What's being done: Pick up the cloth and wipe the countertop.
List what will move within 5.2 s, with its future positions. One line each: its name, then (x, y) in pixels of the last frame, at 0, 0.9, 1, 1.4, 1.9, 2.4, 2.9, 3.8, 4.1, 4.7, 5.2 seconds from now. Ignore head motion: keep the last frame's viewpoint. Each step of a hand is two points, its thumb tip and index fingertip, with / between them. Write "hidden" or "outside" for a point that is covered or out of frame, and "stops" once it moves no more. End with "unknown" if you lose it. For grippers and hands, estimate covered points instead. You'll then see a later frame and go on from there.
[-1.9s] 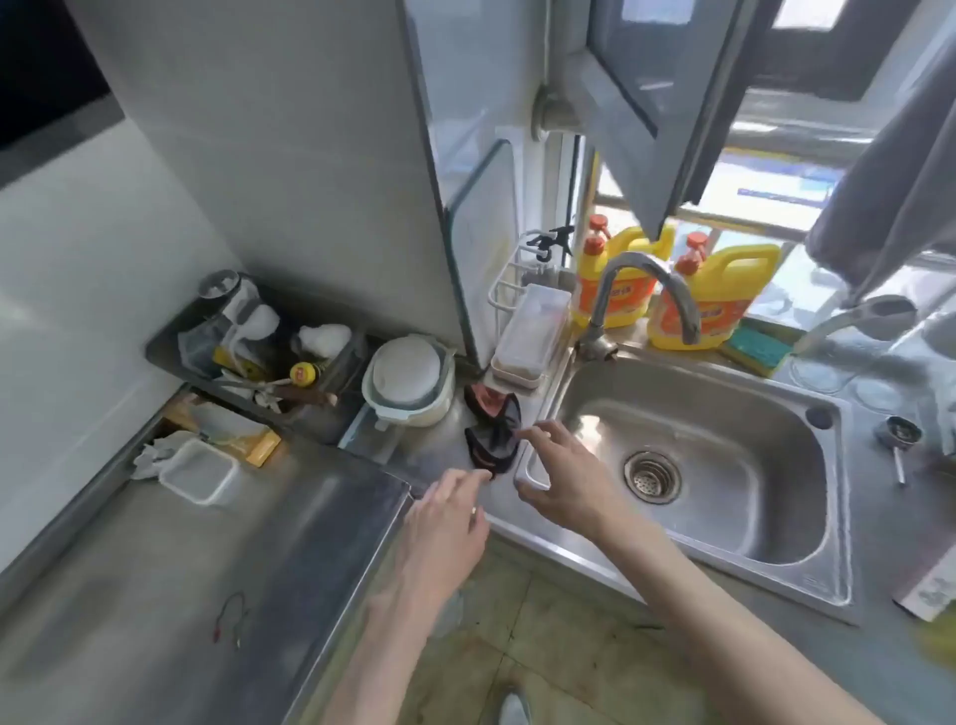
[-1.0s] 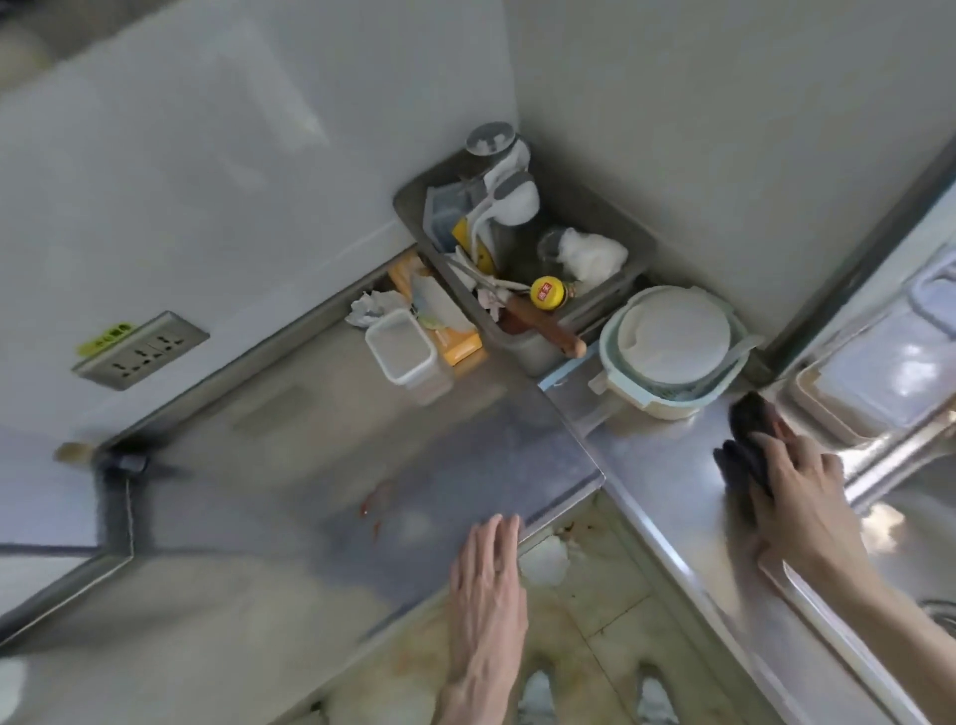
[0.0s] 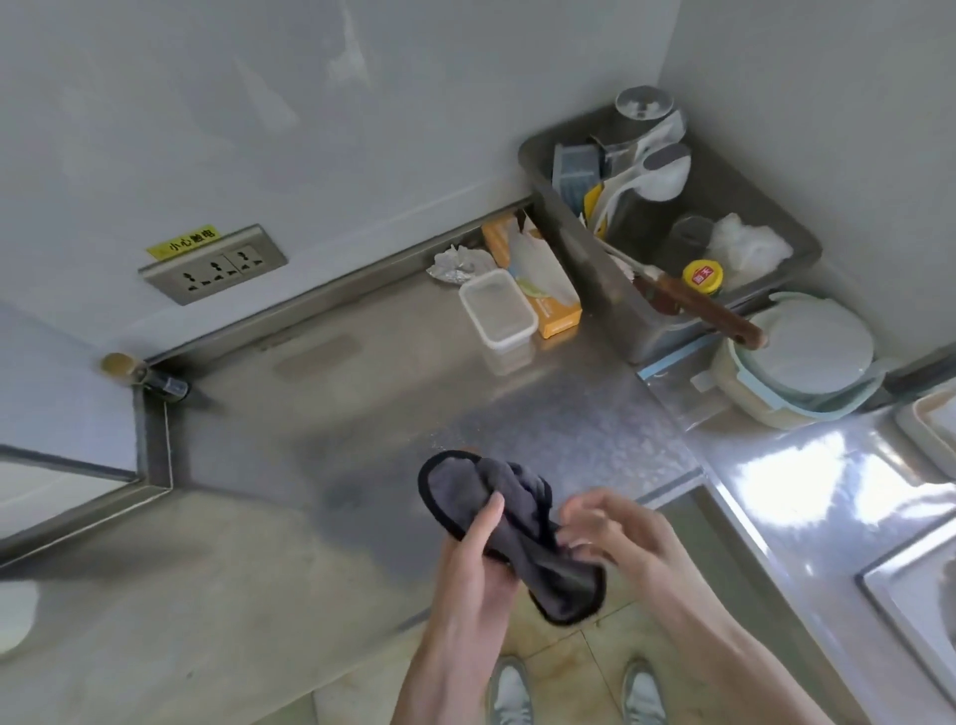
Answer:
gray and reddish-brown cloth: (512, 531) (525, 500) (523, 490) (514, 460) (522, 490) (590, 505) (579, 449) (443, 478) (591, 418) (403, 513) (474, 453)
left hand: (508, 486)/(527, 499) (469, 531)/(458, 473) (458, 505)/(461, 474) (441, 429)/(448, 433) (444, 475)/(459, 455) (582, 488)/(606, 477) (407, 614)/(410, 549) (346, 595)/(339, 556) (377, 566)/(344, 506) (371, 577)/(326, 494) (372, 575)/(328, 493)
right hand: (565, 515)/(558, 516) (603, 513)/(593, 488) (593, 506)/(597, 489) (568, 425)/(575, 403) (591, 442)/(572, 452) (582, 488)/(577, 486) (556, 461)/(583, 420) (431, 499)/(414, 469) (567, 433)/(569, 400) (388, 542)/(372, 511) (446, 479)/(448, 438)

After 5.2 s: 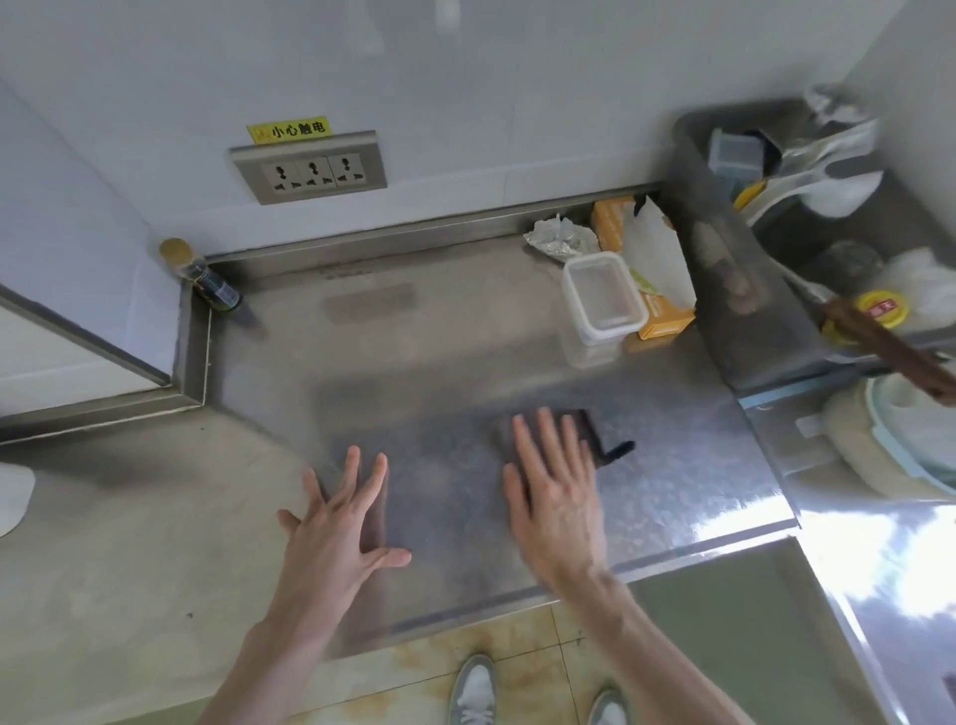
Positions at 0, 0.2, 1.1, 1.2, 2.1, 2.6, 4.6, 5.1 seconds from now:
gray and reddish-brown cloth: (553, 445) (519, 516) (453, 474) (459, 500) (497, 468) (517, 469) (433, 433) (727, 458)
left hand: (410, 551)/(378, 450) (410, 551)/(379, 448) (410, 549)/(378, 448) (409, 550)/(377, 449) (406, 553)/(378, 453) (409, 551)/(379, 451) (224, 524)/(285, 512) unknown
right hand: (515, 466)/(524, 422) (513, 524)/(486, 500) (424, 512)/(417, 471) (447, 544)/(431, 503) (483, 496)/(474, 453) (500, 483)/(498, 444) (411, 464)/(408, 427) (712, 473)/(700, 439)

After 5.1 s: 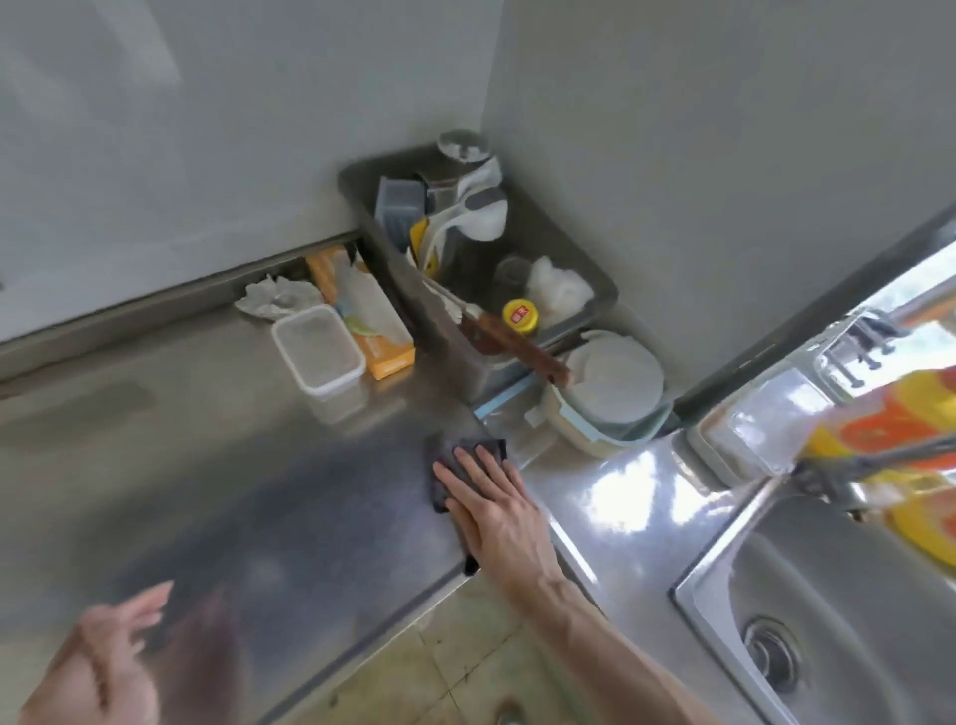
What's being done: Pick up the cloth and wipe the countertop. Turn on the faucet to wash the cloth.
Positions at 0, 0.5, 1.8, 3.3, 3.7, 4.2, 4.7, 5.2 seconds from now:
gray and reddish-brown cloth: (466, 471) (515, 450) (661, 613) outside outside outside (874, 599) (824, 590)
right hand: (453, 492)/(442, 460) (491, 482)/(487, 450) (671, 640)/(632, 631) outside outside outside/(887, 703) (931, 573)/(889, 576) (853, 509)/(834, 508)

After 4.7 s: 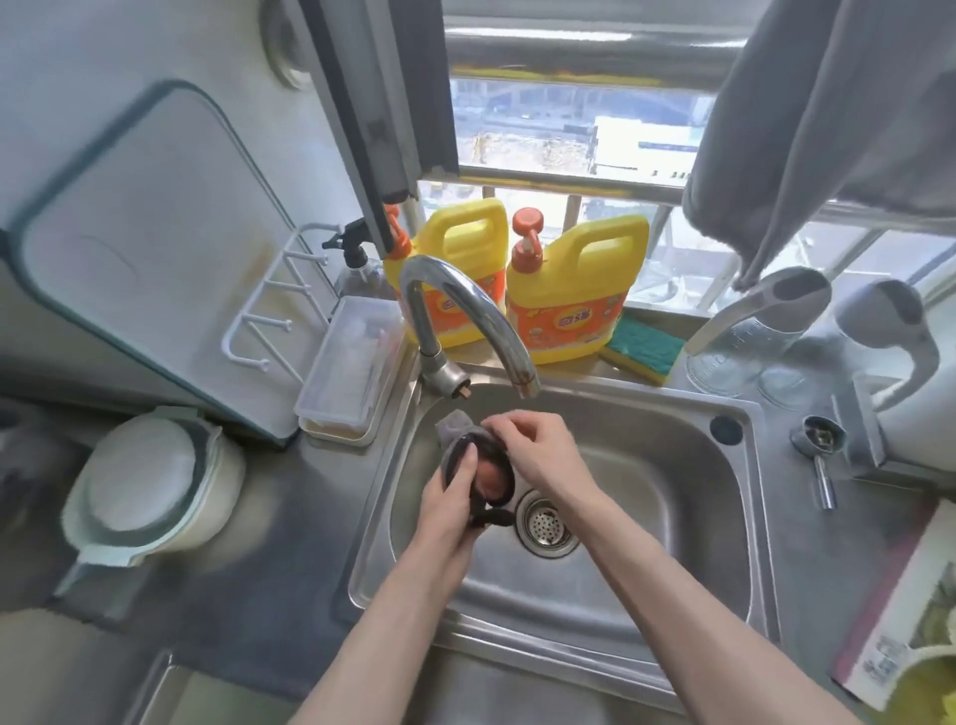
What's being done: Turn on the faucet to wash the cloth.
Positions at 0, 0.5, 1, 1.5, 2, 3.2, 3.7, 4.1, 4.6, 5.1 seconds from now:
gray and reddish-brown cloth: (478, 468) (468, 479) (462, 478) (434, 484) (449, 415) (426, 442) (437, 452) (525, 478) (547, 496) (550, 479)
left hand: (476, 444)/(484, 447) (456, 454)/(460, 446) (452, 456)/(465, 454) (426, 458)/(430, 456) (455, 392)/(462, 380) (452, 421)/(450, 421) (456, 421)/(460, 428) (507, 435)/(537, 455) (528, 459)/(554, 466) (523, 466)/(540, 448)
right hand: (493, 415)/(485, 435) (451, 391)/(457, 392) (448, 390)/(454, 395) (473, 390)/(459, 399) (447, 389)/(441, 403) (465, 390)/(449, 394) (488, 408)/(476, 409) (563, 458)/(560, 448) (577, 472)/(562, 478) (583, 475)/(566, 452)

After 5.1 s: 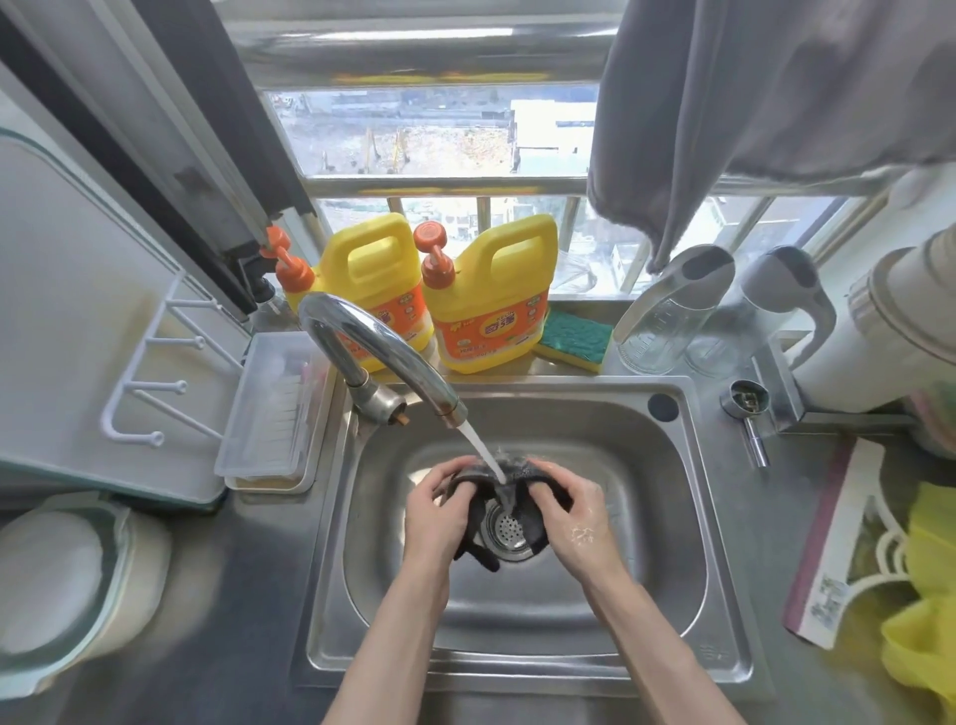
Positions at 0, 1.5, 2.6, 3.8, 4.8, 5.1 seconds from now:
gray and reddish-brown cloth: (500, 493) (500, 528) (531, 508) (481, 535) (493, 495) (506, 492)
left hand: (472, 484)/(485, 463) (461, 506)/(471, 497) (516, 497)/(517, 481) (500, 486)/(523, 492) (449, 478)/(456, 466) (477, 518)/(475, 487)
right hand: (533, 482)/(512, 462) (548, 479)/(534, 469) (567, 525)/(539, 475) (469, 478)/(476, 501) (540, 502)/(523, 474) (539, 524)/(517, 470)

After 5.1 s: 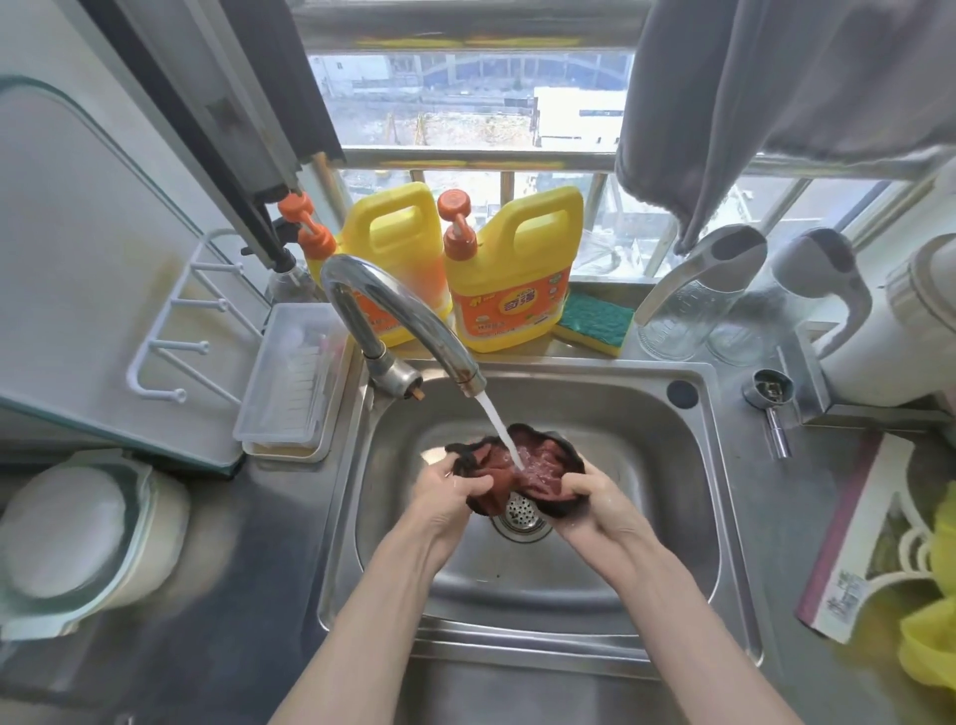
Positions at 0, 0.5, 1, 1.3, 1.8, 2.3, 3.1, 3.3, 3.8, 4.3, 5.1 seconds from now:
gray and reddish-brown cloth: (518, 471) (531, 471) (511, 476) (491, 479) (511, 464) (505, 474) (500, 461) (494, 474) (498, 468) (495, 477) (489, 486)
left hand: (489, 495)/(487, 465) (488, 470)/(500, 436) (486, 468)/(514, 438) (467, 486)/(504, 444) (517, 480)/(491, 424) (505, 462)/(493, 432) (508, 454)/(510, 436) (507, 457)/(510, 452) (495, 486)/(486, 444) (470, 458)/(465, 440) (450, 432)/(457, 437)
right hand: (552, 503)/(530, 449) (578, 494)/(560, 438) (530, 435)/(510, 444) (512, 450)/(497, 446) (489, 449)/(498, 449) (481, 454)/(481, 446) (508, 426)/(485, 447) (509, 451)/(488, 444) (499, 463)/(505, 444) (517, 442)/(527, 467) (501, 444)/(507, 462)

